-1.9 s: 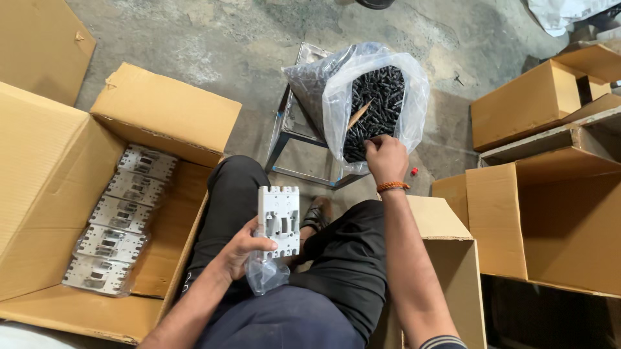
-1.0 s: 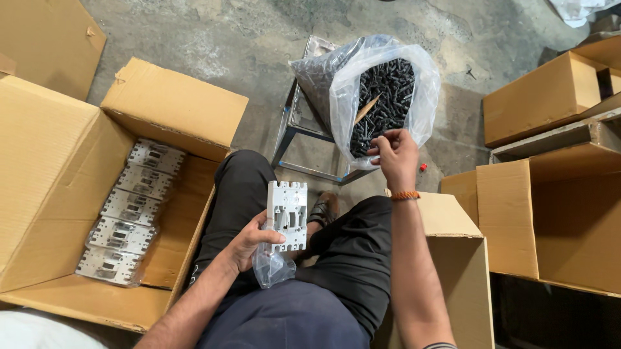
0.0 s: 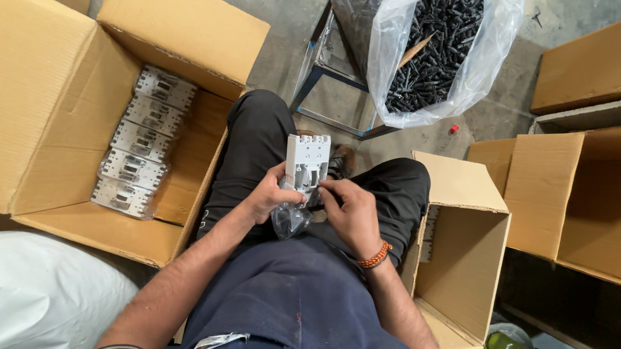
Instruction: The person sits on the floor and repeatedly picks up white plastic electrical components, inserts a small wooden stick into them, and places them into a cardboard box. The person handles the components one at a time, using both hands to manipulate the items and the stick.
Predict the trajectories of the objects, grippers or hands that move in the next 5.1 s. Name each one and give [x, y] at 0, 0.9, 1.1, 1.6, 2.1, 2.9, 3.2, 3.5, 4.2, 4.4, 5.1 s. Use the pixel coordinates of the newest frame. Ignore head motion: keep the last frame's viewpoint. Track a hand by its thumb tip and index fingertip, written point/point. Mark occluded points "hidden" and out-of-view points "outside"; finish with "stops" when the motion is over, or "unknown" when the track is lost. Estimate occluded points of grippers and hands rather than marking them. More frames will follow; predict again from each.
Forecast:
white plastic breaker cover: [308, 169] [307, 162] [307, 164] [308, 161] [304, 161] [305, 161] [309, 162] [314, 165] [366, 196] [358, 208] [373, 195]
small clear plastic bag: [290, 219] [291, 213] [290, 215] [294, 214] [293, 214] [295, 212] [295, 214] [293, 213] [295, 175] [305, 162] [350, 178]
pointed wooden stick tool: [415, 50] [419, 49] [443, 54] [365, 175] [344, 179] [356, 179] [425, 116] [439, 70] stops
small black plastic pin: [316, 188] hidden hidden [322, 177] [319, 175] [319, 177] hidden hidden hidden hidden hidden
left hand: [301, 199]/[309, 172] [299, 188]/[311, 158] [298, 190]/[310, 162] [298, 190]/[314, 163] [299, 186]/[310, 160] [300, 189]/[309, 163] [301, 188]/[313, 163] [303, 188]/[316, 164] [285, 142]/[294, 119] [287, 127]/[290, 110] [315, 150]/[326, 148]
right hand: [324, 188]/[325, 180] [405, 63]/[410, 66] [424, 77]/[425, 77] [381, 171]/[381, 168] [349, 179]/[357, 167] [360, 177]/[365, 173] [429, 133]/[434, 135] [397, 121]/[417, 101] [379, 198]/[388, 182] [364, 210]/[373, 183] [379, 212]/[371, 190]

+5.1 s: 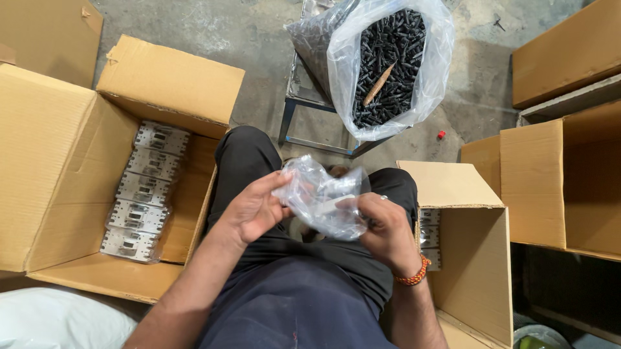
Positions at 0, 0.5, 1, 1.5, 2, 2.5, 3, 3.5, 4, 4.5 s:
white plastic breaker cover: [347, 209] [353, 214] [349, 229] [355, 208] [345, 205] [331, 199] [349, 210] [331, 226] [426, 226] [439, 266]
small clear plastic bag: [323, 198] [332, 197] [316, 171] [307, 201] [305, 166] [340, 201] [354, 200] [331, 230] [426, 226] [439, 266]
left hand: [285, 179]/[297, 174] [333, 195]/[314, 167] [303, 173]/[305, 160] [312, 174]/[310, 171] [328, 178]/[320, 180] [328, 186]/[327, 190] [350, 205]/[346, 203] [297, 216]/[298, 204] [290, 199]/[293, 176] [233, 158]/[230, 158]
right hand: [357, 224]/[343, 205] [352, 221]/[344, 209] [345, 228]/[349, 195] [382, 229]/[400, 207] [371, 214]/[381, 197] [383, 209]/[393, 192] [353, 208]/[351, 201] [326, 208]/[324, 189] [394, 228]/[401, 212] [437, 268]/[445, 271]

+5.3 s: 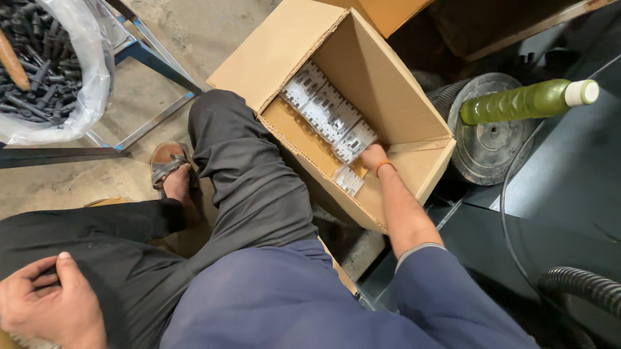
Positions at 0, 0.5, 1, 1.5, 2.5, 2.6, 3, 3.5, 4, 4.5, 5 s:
white plastic breaker cover: [354, 142] [363, 157] stops
white plastic breaker cover: [139, 323] [139, 323] [139, 323] [139, 323] [139, 323] [139, 323] [139, 323] [132, 322] [123, 331] [134, 314] [101, 319]
small clear plastic bag: [142, 316] [142, 316] [142, 316] [142, 316] [142, 316] [142, 316] [142, 316] [137, 317] [127, 327] [141, 306] [109, 310]
bagged white breaker cover: [348, 180] [348, 178] [374, 166] [379, 152] hidden hidden hidden hidden hidden hidden hidden
left hand: [66, 275]/[62, 277] [75, 273]/[71, 275] [76, 273]/[70, 276] [78, 273]/[71, 272] [33, 320]/[29, 324] [31, 344]/[29, 348] outside [126, 338]/outside outside [106, 338]/outside outside
right hand: [353, 148]/[354, 147] [345, 190]/[351, 173] [383, 156]/[388, 158] [349, 170]/[372, 144] [312, 130]/[318, 122] [275, 141]/[282, 140] [216, 187]/[228, 182] [221, 183]/[236, 178] [214, 195]/[230, 189] [214, 192]/[229, 187] [177, 225]/[183, 214]

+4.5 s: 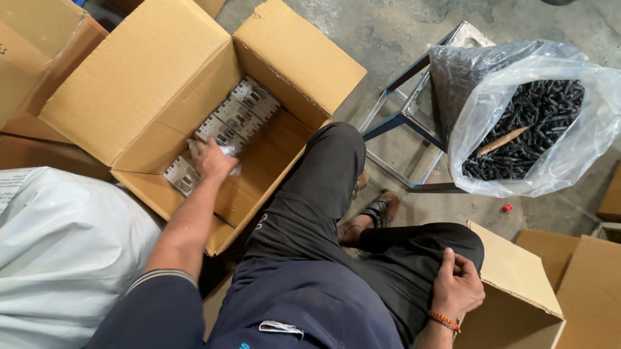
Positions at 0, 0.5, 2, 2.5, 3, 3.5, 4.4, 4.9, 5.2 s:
white plastic breaker cover: [215, 155] [238, 145] [381, 218] [376, 216] [385, 224] [385, 236] [406, 235] [404, 258] [384, 239]
small clear plastic bag: [219, 156] [241, 145] [403, 226] [396, 221] [405, 231] [401, 241] [359, 188] [339, 224] [330, 258]
left hand: [235, 162]/[211, 139] [222, 152]/[228, 129] [376, 204]/[375, 196] [371, 204]/[372, 193] [377, 207]/[378, 198] [386, 215]/[386, 208] [327, 146]/[333, 151] [370, 227]/[377, 204] [368, 253]/[388, 224]
right hand: [450, 250]/[453, 258] [435, 240]/[434, 236] [443, 245]/[447, 239] [421, 254]/[424, 249] [435, 273]/[430, 269] [416, 258]/[414, 235] [439, 256]/[431, 239] [436, 266]/[428, 241] [432, 217]/[426, 196]

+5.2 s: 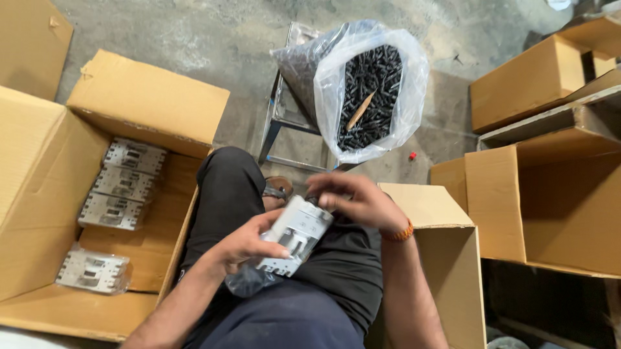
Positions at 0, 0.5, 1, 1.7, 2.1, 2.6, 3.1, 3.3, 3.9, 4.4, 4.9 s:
pointed wooden stick tool: [360, 111] [360, 111] [360, 111] [360, 111] [360, 111] [360, 111] [368, 117] [377, 172] [320, 212] [308, 222] [319, 219]
white plastic breaker cover: [294, 236] [270, 210] [270, 210] [277, 199] [281, 205] [254, 199] [257, 201] [264, 201] [272, 197] stops
small clear plastic bag: [249, 279] [253, 270] [253, 270] [269, 265] [267, 265] [255, 263] [257, 263] [265, 265] [276, 265] stops
small black plastic pin: hidden hidden [377, 115] [300, 214] [296, 223] hidden hidden hidden [293, 209] stops
left hand: [285, 256]/[301, 219] [263, 230]/[275, 210] [266, 228]/[276, 208] [278, 226]/[282, 196] [282, 232]/[284, 204] [251, 217]/[269, 196] [252, 218]/[270, 198] [263, 219]/[276, 198] [275, 220]/[280, 194] [273, 221]/[275, 195] [276, 225]/[278, 200]
right hand: [324, 198]/[313, 181] [363, 116]/[369, 102] [375, 117]/[376, 109] [312, 215]/[313, 209] [307, 233]/[303, 221] [349, 141]/[351, 139] [366, 128]/[372, 126] [397, 166]/[395, 165] [346, 206]/[353, 196] [330, 219]/[324, 211] [329, 214]/[333, 205]

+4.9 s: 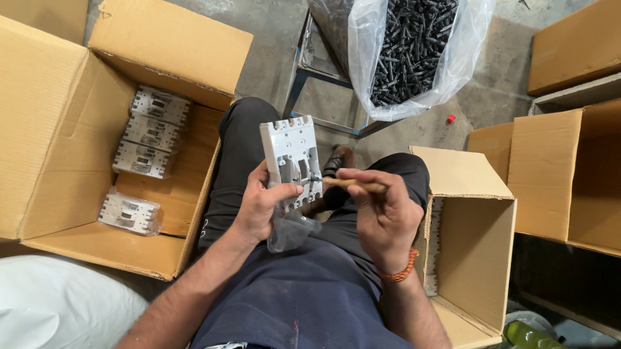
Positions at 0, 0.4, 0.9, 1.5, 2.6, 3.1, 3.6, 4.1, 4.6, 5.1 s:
pointed wooden stick tool: [353, 183] [361, 175] [420, 80] [414, 65] stops
white plastic breaker cover: [292, 162] [287, 154] [303, 173] [328, 212] [342, 200] [352, 194] [349, 200] [350, 201] [368, 214] [344, 196]
small clear plastic bag: [290, 230] [292, 216] [290, 235] [274, 238] [301, 172] [329, 184] [329, 178] [326, 178] [321, 166] [316, 155]
left hand: [296, 189]/[299, 163] [299, 185]/[294, 160] [301, 194]/[308, 170] [321, 227]/[325, 177] [266, 147]/[274, 139] [289, 162]/[273, 146] [324, 199]/[322, 152] [311, 169]/[308, 166] [307, 158]/[309, 152] [315, 158]/[311, 159]
right hand: [354, 182]/[360, 173] [363, 175]/[371, 168] [402, 109]/[419, 93] [344, 217]/[350, 189] [333, 214]/[335, 177] [368, 203]/[368, 184] [341, 203]/[340, 187] [335, 206]/[336, 189] [378, 211]/[390, 183] [357, 221]/[364, 197]

